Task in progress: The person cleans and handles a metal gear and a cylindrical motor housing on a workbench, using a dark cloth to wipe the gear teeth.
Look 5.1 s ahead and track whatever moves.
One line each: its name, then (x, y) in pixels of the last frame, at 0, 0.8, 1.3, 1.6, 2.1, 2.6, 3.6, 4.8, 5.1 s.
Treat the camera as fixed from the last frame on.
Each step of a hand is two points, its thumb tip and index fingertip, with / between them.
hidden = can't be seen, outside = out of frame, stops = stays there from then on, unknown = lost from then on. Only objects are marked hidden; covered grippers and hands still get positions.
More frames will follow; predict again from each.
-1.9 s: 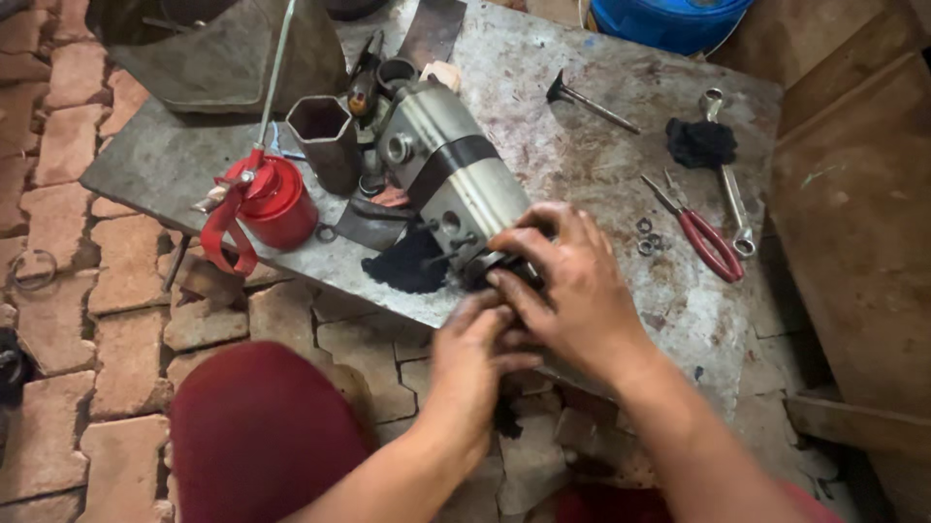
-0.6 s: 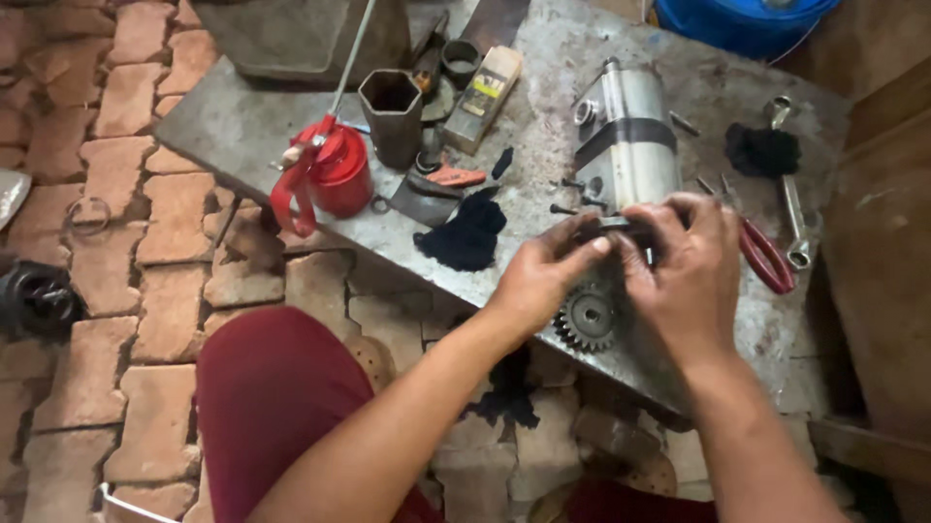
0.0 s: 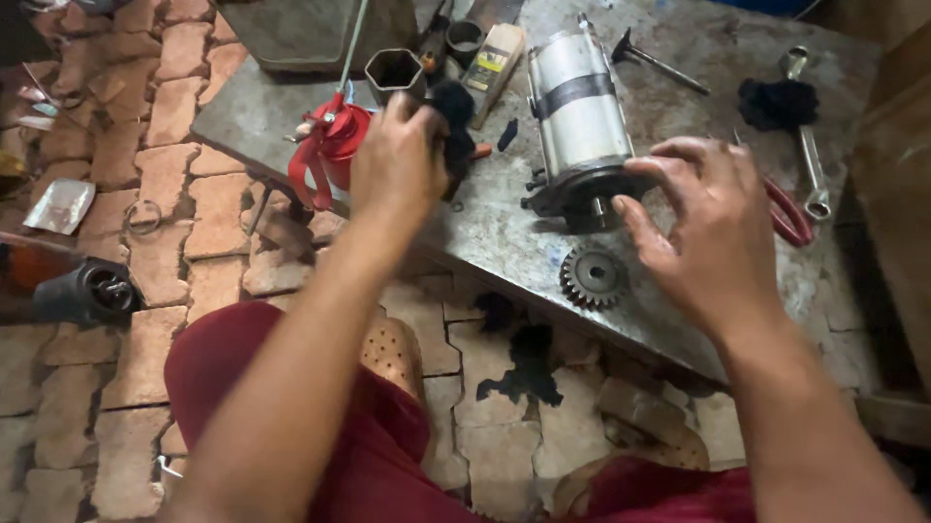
metal gear: (594, 276) (594, 276) (594, 276) (594, 276) (594, 276) (594, 276) (594, 276) (583, 257) (578, 260)
dark wiping cloth: (452, 123) (483, 38) outside outside outside outside outside hidden hidden
small box with yellow label: (492, 70) (492, 70) (514, 68) (526, 67) hidden hidden hidden hidden hidden
round metal pulley disc: hidden hidden hidden (452, 70) (475, 51) (501, 29) (505, 71) stops
orange T-handle hex key: (480, 151) (480, 151) (480, 151) (480, 151) (480, 151) (480, 151) (449, 125) (499, 108) (499, 108)
left hand: (436, 160)/(442, 143) (462, 64)/(456, 14) (491, 122)/(483, 79) (526, 82)/(524, 45) (471, 59)/(476, 34) (507, 113)/(493, 45) (503, 179)/(516, 129) (529, 189)/(538, 145) (531, 191)/(535, 150)
right hand: (623, 208)/(637, 171) (635, 206)/(644, 178) (630, 206)/(638, 173) (628, 206)/(631, 174) (630, 212)/(639, 175) (642, 224)/(649, 191) (666, 214)/(676, 185) (563, 297)/(619, 241) (556, 294)/(609, 243)

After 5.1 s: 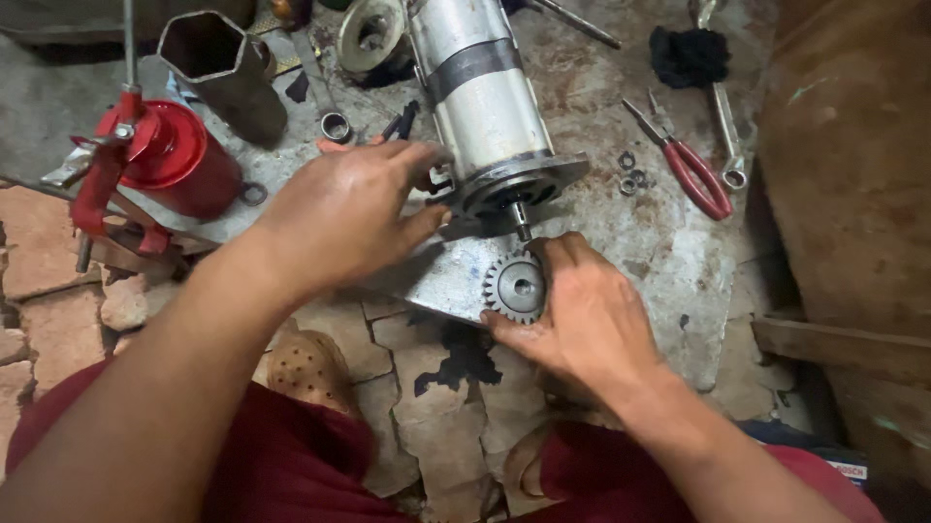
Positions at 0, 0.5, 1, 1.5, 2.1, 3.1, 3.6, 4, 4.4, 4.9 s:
metal gear: (518, 288) (525, 276) (542, 258) (538, 271) (522, 229) (524, 228) (527, 233) (536, 229) (532, 228) (528, 227)
left hand: (440, 217)/(437, 153) (509, 311)/(491, 267) (515, 286)/(505, 248) (504, 297)/(494, 258) (500, 263)/(478, 228) (497, 262)/(468, 190) (502, 267)/(472, 197) (491, 271)/(473, 199) (491, 273)/(471, 196) (490, 272)/(468, 188)
right hand: (496, 327)/(552, 246) (517, 321)/(541, 238) (535, 293)/(538, 243) (557, 294)/(555, 251) (539, 254)/(550, 205) (561, 251)/(618, 128) (540, 261)/(611, 165) (515, 241)/(563, 228) (529, 224)/(558, 221) (574, 225)/(570, 223)

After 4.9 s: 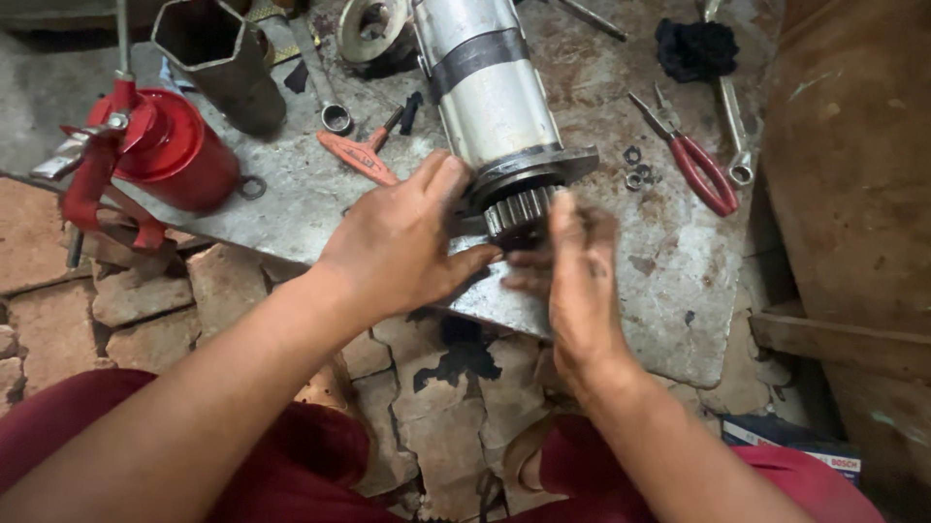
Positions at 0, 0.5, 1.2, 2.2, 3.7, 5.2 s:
left hand: (486, 258)/(464, 174) (485, 260)/(461, 176) (482, 262)/(457, 172) (488, 258)/(465, 175) (481, 240)/(456, 175) (486, 230)/(463, 162)
right hand: (569, 211)/(565, 210) (529, 223)/(575, 198) (575, 190)/(562, 192) (558, 237)/(526, 248) (607, 219)/(560, 221) (769, 248)/(764, 245)

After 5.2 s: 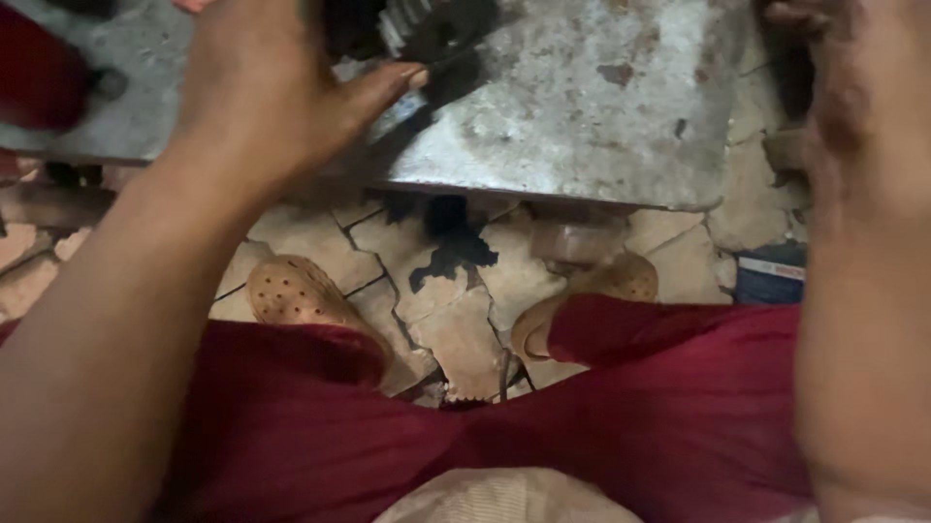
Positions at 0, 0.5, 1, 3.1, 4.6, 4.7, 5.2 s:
tattered black rag: (454, 257) (454, 257) (465, 256) (370, 311) stops
left hand: (406, 81)/outside (403, 92)/(347, 14) (411, 79)/(366, 28) (412, 55)/(354, 47) (342, 38)/(283, 39) (344, 49)/(286, 49) (359, 35)/(283, 2)
right hand: (817, 1)/(810, 2) (450, 315)/(435, 266) (444, 292)/(458, 257) (505, 270)/(522, 239) (490, 259)/(503, 263) (489, 253)/(508, 261) (473, 280)/(487, 281)

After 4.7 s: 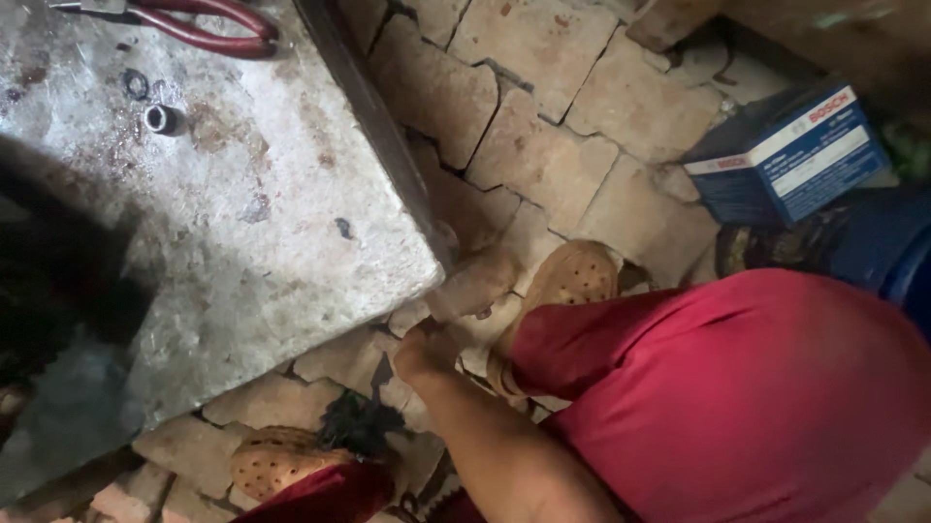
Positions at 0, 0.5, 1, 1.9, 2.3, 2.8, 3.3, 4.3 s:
metal gear: hidden outside outside outside (26, 379) outside outside outside
left hand: (60, 355)/(45, 364) outside outside outside outside outside outside outside
right hand: (390, 343)/(420, 331) (399, 367)/(418, 355) outside/(244, 520) outside outside outside outside outside

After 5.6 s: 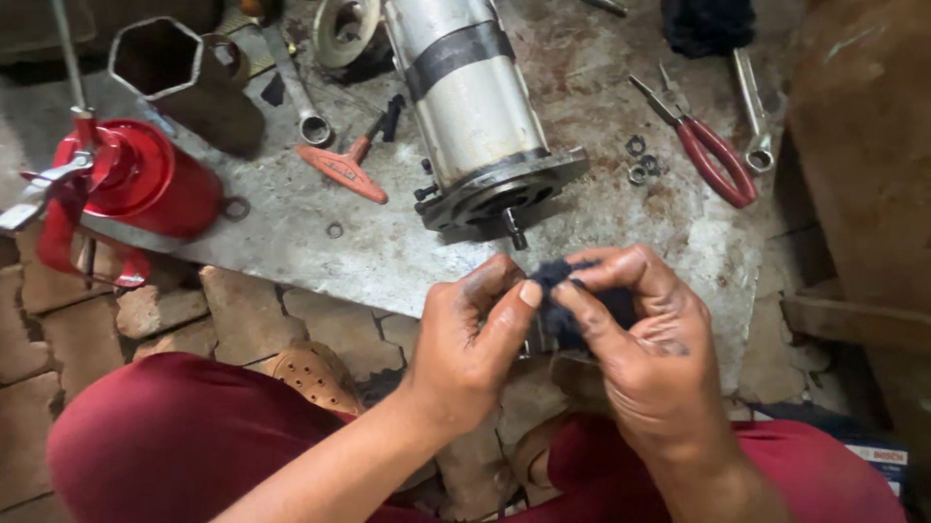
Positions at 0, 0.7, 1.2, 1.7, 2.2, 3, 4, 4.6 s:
metal gear: (538, 328) (549, 325) (504, 305) (492, 323) (484, 297) (464, 274) (470, 286) (472, 293)
dark wiping cloth: (582, 302) (573, 273) (562, 306) (572, 314) (528, 352) (459, 362) (507, 368) (534, 337)
left hand: (532, 289)/(506, 323) (519, 276)/(507, 312) (477, 250)/(496, 291) (451, 215)/(479, 274) (413, 200)/(455, 231) (374, 180)/(421, 215) (386, 177)/(433, 205) (394, 187)/(446, 225)
right hand: (570, 294)/(583, 288) (561, 261)/(566, 250) (553, 291)/(559, 268) (578, 279)/(594, 260) (537, 331)/(550, 287) (486, 352)/(479, 348) (564, 340)/(572, 321) (557, 282)/(554, 266)

